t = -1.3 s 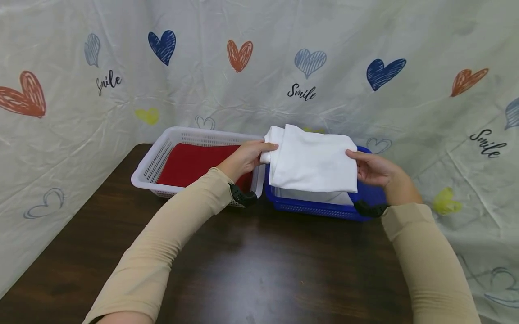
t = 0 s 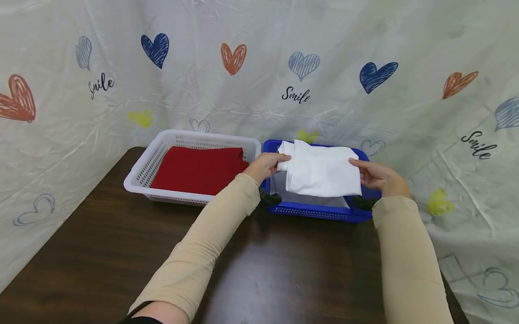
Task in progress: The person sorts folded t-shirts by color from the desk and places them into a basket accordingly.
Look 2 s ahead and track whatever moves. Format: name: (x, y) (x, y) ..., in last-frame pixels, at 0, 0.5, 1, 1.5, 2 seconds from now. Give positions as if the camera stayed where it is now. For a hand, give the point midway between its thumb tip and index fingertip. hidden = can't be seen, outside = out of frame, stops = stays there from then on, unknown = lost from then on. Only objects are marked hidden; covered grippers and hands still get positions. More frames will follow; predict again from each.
folded white t-shirt: (321, 169) (323, 175) (321, 182) stops
left hand: (297, 157) (297, 163) (298, 169) stops
right hand: (357, 161) (357, 168) (355, 174) (354, 176) (361, 173)

